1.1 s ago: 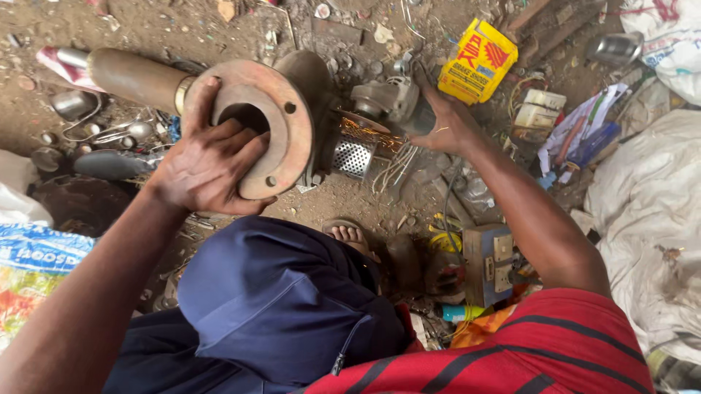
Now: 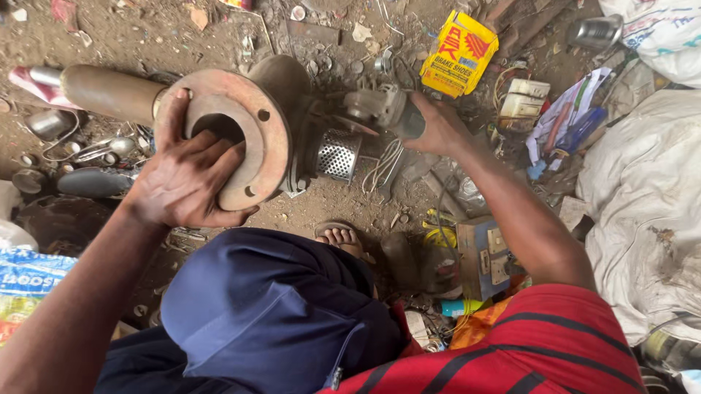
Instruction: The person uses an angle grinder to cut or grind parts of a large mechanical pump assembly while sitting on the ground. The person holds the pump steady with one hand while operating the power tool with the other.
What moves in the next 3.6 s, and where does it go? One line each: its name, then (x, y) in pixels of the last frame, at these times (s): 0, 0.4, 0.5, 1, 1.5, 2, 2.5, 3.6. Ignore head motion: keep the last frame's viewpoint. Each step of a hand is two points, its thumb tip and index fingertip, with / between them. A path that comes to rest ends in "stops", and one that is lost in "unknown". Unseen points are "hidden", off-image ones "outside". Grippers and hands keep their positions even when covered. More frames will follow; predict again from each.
grey angle grinder: (386, 109) (390, 101) (388, 102) (381, 104) (377, 105) (362, 98) (380, 104) (380, 114)
right hand: (404, 141)/(409, 88) (404, 140)/(411, 87) (403, 141)/(409, 86) (399, 141)/(398, 87) (389, 142)/(395, 84) (377, 131)/(385, 79) (397, 141)/(400, 82) (400, 146)/(400, 97)

